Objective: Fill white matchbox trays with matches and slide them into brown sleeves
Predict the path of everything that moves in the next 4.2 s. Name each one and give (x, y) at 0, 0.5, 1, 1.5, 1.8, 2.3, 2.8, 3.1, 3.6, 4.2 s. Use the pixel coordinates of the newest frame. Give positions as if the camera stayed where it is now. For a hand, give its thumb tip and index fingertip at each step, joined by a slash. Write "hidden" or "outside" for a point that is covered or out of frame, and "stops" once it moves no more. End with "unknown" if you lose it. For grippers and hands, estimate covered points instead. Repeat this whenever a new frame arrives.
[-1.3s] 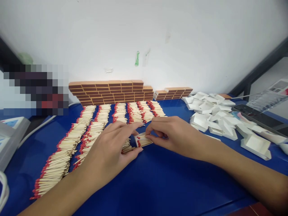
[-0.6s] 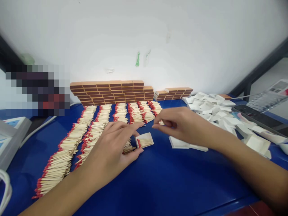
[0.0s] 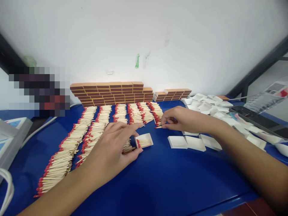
pinch of red-tipped matches: (160, 127) (160, 129) (162, 127) (162, 127) (161, 127) (157, 128) (144, 139) (144, 139) hidden hidden
right hand: (164, 126)/(167, 129) (163, 129)/(167, 131) (167, 126)/(169, 128) (165, 127)/(168, 129) (163, 126)/(166, 128) (160, 128)/(163, 130) (151, 136)/(150, 139) (151, 137)/(149, 140) (151, 137)/(150, 139) (167, 120)/(168, 122)

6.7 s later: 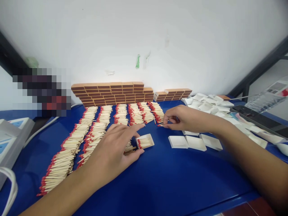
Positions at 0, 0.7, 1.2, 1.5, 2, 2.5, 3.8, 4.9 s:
pinch of red-tipped matches: (162, 125) (159, 130) (145, 140) hidden hidden hidden hidden hidden
right hand: (167, 126)/(169, 128) (161, 130)/(169, 133) (150, 139)/(152, 140) (164, 123)/(166, 124) (159, 127)/(163, 129) (156, 122)/(158, 125) (165, 125)/(167, 126) (155, 131)/(158, 132)

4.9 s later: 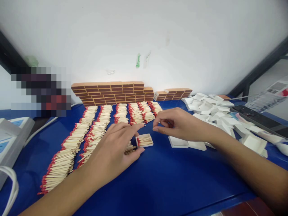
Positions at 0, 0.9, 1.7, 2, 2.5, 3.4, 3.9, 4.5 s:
pinch of red-tipped matches: hidden hidden hidden (160, 123) (161, 123) (162, 126) (162, 127) (163, 128)
left hand: (140, 146)/(145, 127) (142, 150)/(146, 130) (144, 153)/(144, 136) (143, 151)/(141, 144) stops
right hand: (155, 130)/(158, 131) (149, 144)/(149, 146) (165, 123)/(167, 124) (163, 124)/(164, 125) (165, 124)/(167, 125) (164, 125)/(167, 126) (164, 126)/(168, 128) (165, 128)/(165, 128)

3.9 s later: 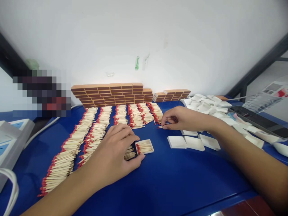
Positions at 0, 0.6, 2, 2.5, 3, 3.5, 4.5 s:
right hand: (163, 127)/(167, 129) (164, 129)/(164, 129) (165, 123)/(168, 123) (164, 124)/(164, 123) (164, 125)/(166, 126) (164, 125)/(167, 127) (156, 123)/(159, 126)

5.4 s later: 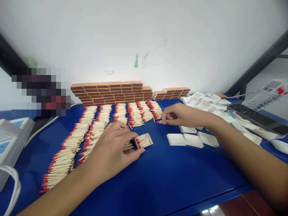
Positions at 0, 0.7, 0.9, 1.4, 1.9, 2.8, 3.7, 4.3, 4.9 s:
pinch of red-tipped matches: (160, 122) (159, 123) (159, 123) (159, 124) (159, 125) (144, 139) hidden hidden hidden
pinch of red-tipped matches: hidden hidden hidden hidden hidden hidden (157, 123) (143, 137) hidden
right hand: (162, 123)/(166, 124) (162, 122)/(163, 124) (161, 123)/(163, 125) (162, 123)/(165, 126) (164, 125)/(166, 127) (145, 141)/(145, 141) (161, 122)/(164, 125) (149, 136)/(150, 138) (159, 118)/(157, 120)

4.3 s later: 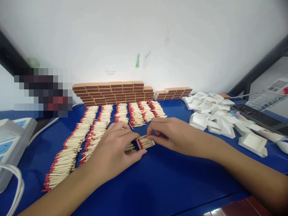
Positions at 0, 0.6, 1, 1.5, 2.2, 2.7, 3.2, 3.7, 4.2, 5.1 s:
pinch of red-tipped matches: hidden hidden (166, 124) (157, 126) hidden hidden hidden hidden hidden hidden
pinch of red-tipped matches: hidden hidden hidden hidden hidden hidden hidden (156, 126) (145, 141) hidden
right hand: (150, 136)/(152, 138) (160, 118)/(159, 120) (168, 121)/(167, 121) (159, 125)/(164, 127) (163, 114)/(164, 117) (164, 119)/(165, 121) (166, 118)/(166, 119) (158, 128)/(162, 129) (153, 145)/(153, 146) (164, 117)/(167, 118)

